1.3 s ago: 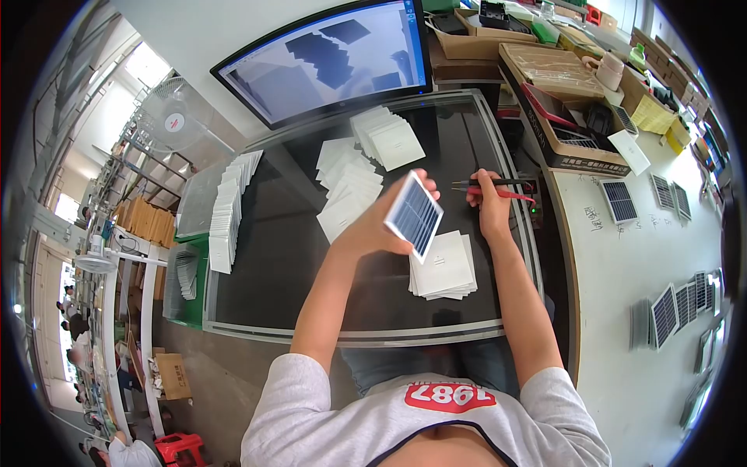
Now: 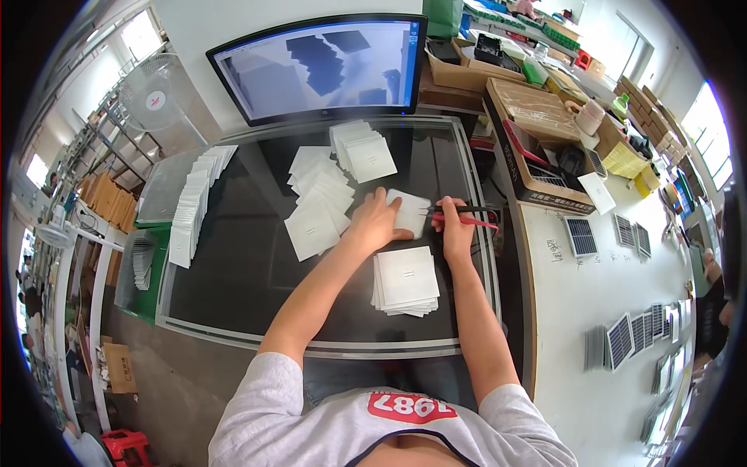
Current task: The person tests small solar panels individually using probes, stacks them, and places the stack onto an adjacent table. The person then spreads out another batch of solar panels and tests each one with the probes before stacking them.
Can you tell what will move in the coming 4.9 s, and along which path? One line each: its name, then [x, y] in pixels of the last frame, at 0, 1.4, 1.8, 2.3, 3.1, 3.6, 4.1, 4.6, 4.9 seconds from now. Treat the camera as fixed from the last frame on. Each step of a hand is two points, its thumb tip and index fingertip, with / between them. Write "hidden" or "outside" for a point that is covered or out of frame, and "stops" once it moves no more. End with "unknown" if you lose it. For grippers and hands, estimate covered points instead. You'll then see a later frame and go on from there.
red and black test probes: [458, 215] [440, 215] [459, 214] stops
small solar panel: [406, 214] [405, 220] [402, 215] [373, 192] [378, 192] [379, 194] [411, 278] stops
small solar panel: [372, 160] [372, 160] [372, 160] [372, 160] [372, 160] [372, 160] [372, 160] [402, 197] [404, 209]
left hand: [407, 233]/[396, 201] [397, 247]/[407, 204] [395, 240]/[400, 200] [371, 219]/[389, 160] [388, 234]/[383, 153] [391, 234]/[385, 155] [413, 288]/[413, 234] [408, 216]/[390, 196] [403, 219]/[401, 194]
right hand: [447, 197]/[438, 206] [419, 205]/[419, 212] [453, 195]/[444, 203] stops

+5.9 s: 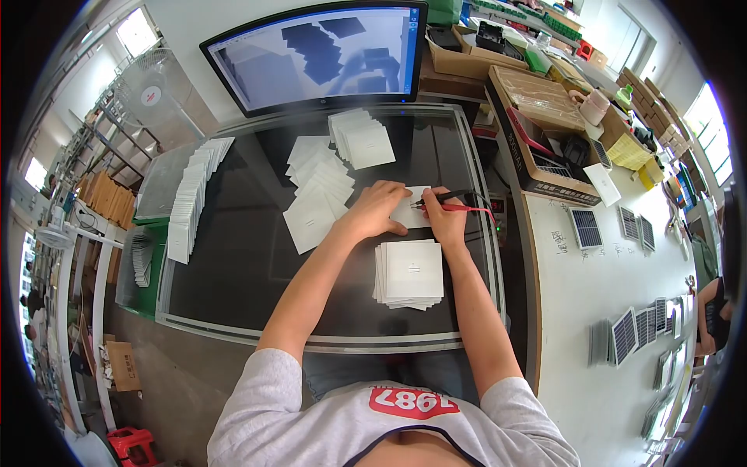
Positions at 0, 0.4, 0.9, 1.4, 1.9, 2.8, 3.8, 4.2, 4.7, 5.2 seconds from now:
red and black test probes: [446, 202] [465, 202] [464, 202] [462, 204] [461, 205] [443, 205] [465, 247] [480, 320] [502, 325] [507, 274]
stack of small solar panels: [410, 274] [410, 274] [410, 274] [410, 274] [410, 274] [410, 274] [414, 287] [401, 337] [429, 301] [423, 295]
small solar panel: [411, 208] [411, 207] [412, 265] [412, 265] [412, 265] [412, 265] hidden hidden hidden hidden
small solar panel: [370, 147] [370, 147] [369, 147] [409, 207] [413, 213] [409, 213] hidden hidden hidden hidden
left hand: [401, 232]/[408, 194] [399, 236]/[400, 196] [390, 171]/[371, 136] [412, 212]/[412, 183] [404, 229]/[410, 194] [401, 235]/[409, 198] [407, 350]/[420, 301] [393, 352]/[407, 340] [424, 325]/[438, 285] [418, 314]/[432, 280]
right hand: [427, 192]/[425, 200] [459, 184]/[449, 190] [456, 184]/[446, 190] [454, 185]/[445, 192] [446, 187]/[440, 196] [426, 194]/[424, 203] [416, 236]/[413, 241] [432, 296]/[428, 292] [467, 288]/[456, 279] [476, 238]/[460, 237]

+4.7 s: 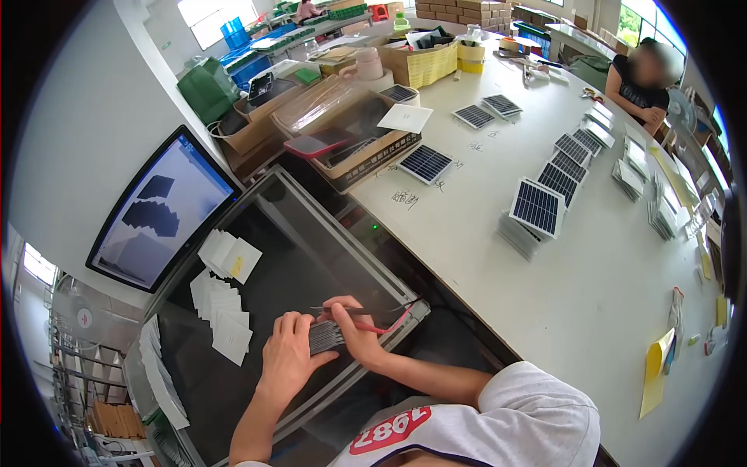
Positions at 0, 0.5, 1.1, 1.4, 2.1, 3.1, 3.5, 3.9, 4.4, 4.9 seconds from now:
red and black test probes: [354, 319] [339, 276] [328, 257] [328, 257] [328, 257] [328, 257] [321, 265] [291, 262] [299, 263] [304, 273]
stack of small solar panels: [324, 335] [321, 334] [242, 349] [327, 322] [621, 211] [613, 193] stops
small solar panel with yellow mark: [242, 260] [242, 260] [242, 260] [242, 260] [242, 260] [242, 260] [242, 260] [242, 260] [245, 263] [276, 275]
piece of yellow tape: [237, 266] [237, 266] [237, 266] [237, 266] [237, 266] [237, 266] [237, 266] [237, 266] [260, 277] [286, 288]
left hand: [330, 355]/[309, 322] [319, 351]/[305, 322] [235, 363]/[244, 343] [330, 345]/[325, 319] [388, 312]/[382, 293] [381, 310]/[369, 282] [340, 272]/[314, 250] [302, 263]/[299, 267] [256, 268]/[226, 249] [270, 277]/[265, 265]
right hand: [335, 306]/[326, 306] [319, 265]/[313, 272] [255, 330]/[248, 328] [338, 339]/[329, 316] [628, 200]/[624, 202] [536, 181]/[531, 158] [374, 335]/[373, 324] [302, 249]/[299, 268] [300, 245]/[295, 253] [280, 276]/[282, 278]

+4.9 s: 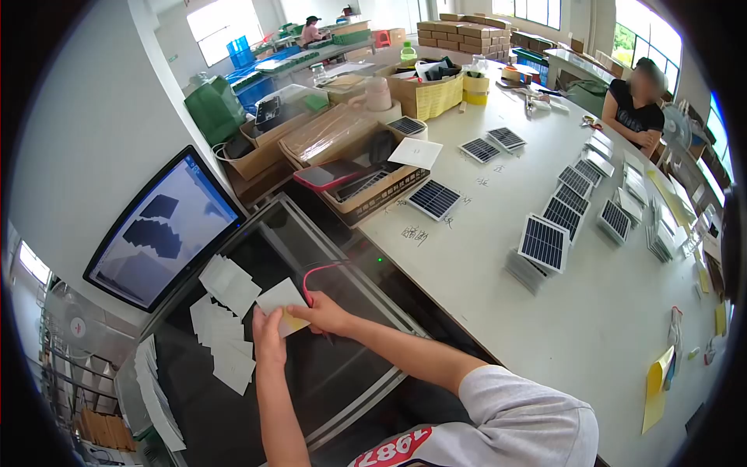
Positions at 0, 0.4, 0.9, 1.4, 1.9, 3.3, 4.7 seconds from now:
red and black test probes: [315, 308] [311, 305] [291, 298] [292, 307] [291, 312] stops
small solar panel with yellow mark: [284, 307] [281, 313] [278, 315] [277, 316] [276, 316] [282, 318] [264, 320]
left hand: [277, 310]/[272, 297] [266, 316]/[269, 302] [267, 315]/[273, 293] [241, 324]/[268, 289] [243, 322]/[264, 289] [242, 317]/[273, 289] [221, 324]/[244, 292]
right hand: [288, 309]/[290, 311] [284, 313]/[285, 309] [289, 315]/[287, 295] [287, 317]/[287, 306] [286, 318]/[285, 309] [291, 318]/[294, 309] [289, 327]/[291, 324]

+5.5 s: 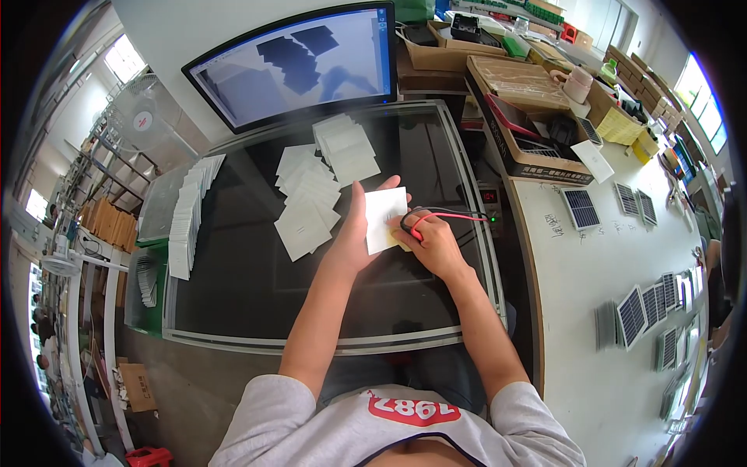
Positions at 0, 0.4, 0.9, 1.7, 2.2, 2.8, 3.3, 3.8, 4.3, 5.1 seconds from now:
red and black test probes: [412, 230] [403, 238] [405, 257] [430, 282] [408, 268] [405, 265] [405, 267] [406, 265] [398, 269] [451, 341]
small solar panel with yellow mark: [386, 219] [385, 225] [368, 211] [390, 262] [390, 262] [390, 262] [390, 262] [390, 262] [390, 262] [400, 258]
piece of yellow tape: [397, 233] [392, 239] [403, 271] [400, 275] [399, 278] [398, 277] [398, 279] [398, 278] hidden hidden
left hand: [350, 182]/[398, 180] [356, 183]/[402, 189] [331, 178]/[375, 176] [330, 271]/[298, 231] outside outside outside outside outside [397, 293]/[404, 265]
right hand: [396, 233]/[405, 226] [394, 242]/[398, 234] [399, 264]/[407, 255] [416, 290]/[418, 275] [401, 278]/[407, 268] [399, 282]/[404, 270] [402, 281]/[406, 271] [401, 278]/[407, 271] [401, 274]/[402, 267] [439, 355]/[436, 351]

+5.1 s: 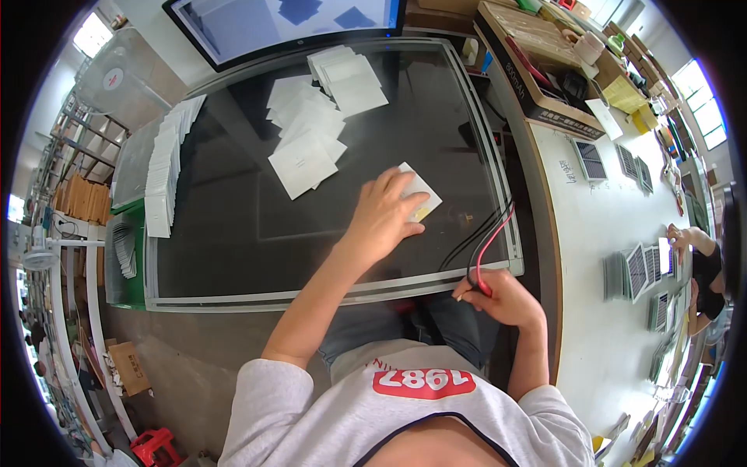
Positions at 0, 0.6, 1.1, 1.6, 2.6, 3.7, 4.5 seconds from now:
red and black test probes: [479, 283] [434, 232] [446, 254] [478, 318] [447, 116] [451, 125] [460, 117]
small solar panel with yellow mark: [412, 194] [418, 220] [422, 221] [443, 211] [406, 142] [405, 144] [401, 188]
small solar panel: [360, 95] [360, 95] [360, 95] [360, 95] [360, 95] [360, 95] [391, 111]
left hand: [417, 230]/[426, 198] [415, 261]/[436, 204] [415, 261]/[433, 209] [420, 254]/[426, 207] [412, 161]/[392, 121] [414, 164]/[397, 123] [409, 128]/[391, 104]
right hand: [467, 298]/[463, 293] [437, 243]/[439, 233] [449, 268]/[449, 261] [464, 319]/[462, 323] [451, 96]/[431, 104] [441, 108]/[435, 116] [454, 100]/[444, 103]

